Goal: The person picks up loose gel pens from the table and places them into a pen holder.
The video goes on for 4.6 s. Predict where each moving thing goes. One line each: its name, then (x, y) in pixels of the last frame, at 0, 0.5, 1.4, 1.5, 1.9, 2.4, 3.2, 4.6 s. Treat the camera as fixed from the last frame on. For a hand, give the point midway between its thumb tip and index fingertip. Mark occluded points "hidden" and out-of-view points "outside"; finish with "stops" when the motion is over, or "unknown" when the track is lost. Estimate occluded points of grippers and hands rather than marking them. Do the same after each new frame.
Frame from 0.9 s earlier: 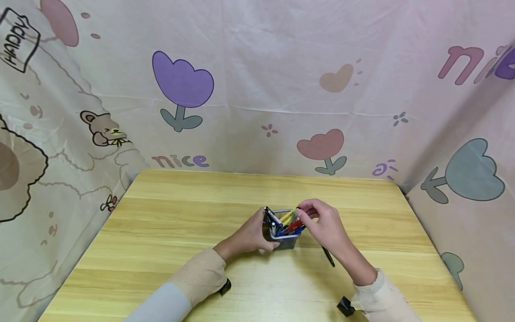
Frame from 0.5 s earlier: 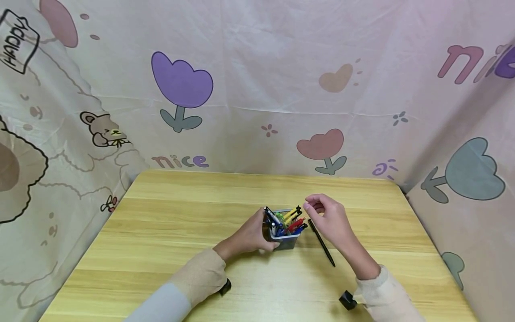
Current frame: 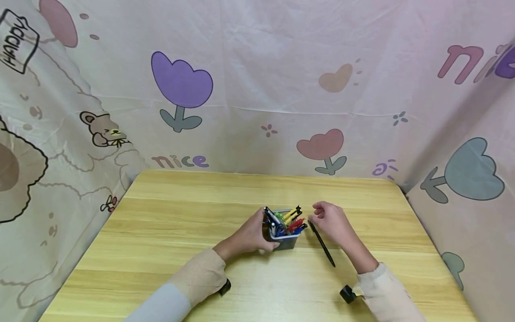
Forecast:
black gel pen: (322, 243) (322, 243) (322, 235) (321, 233) (317, 215) (316, 198) (297, 211) (287, 223)
right hand: (307, 214) (310, 227) (309, 220) (309, 217) (310, 201) (318, 189) (298, 203) (287, 220)

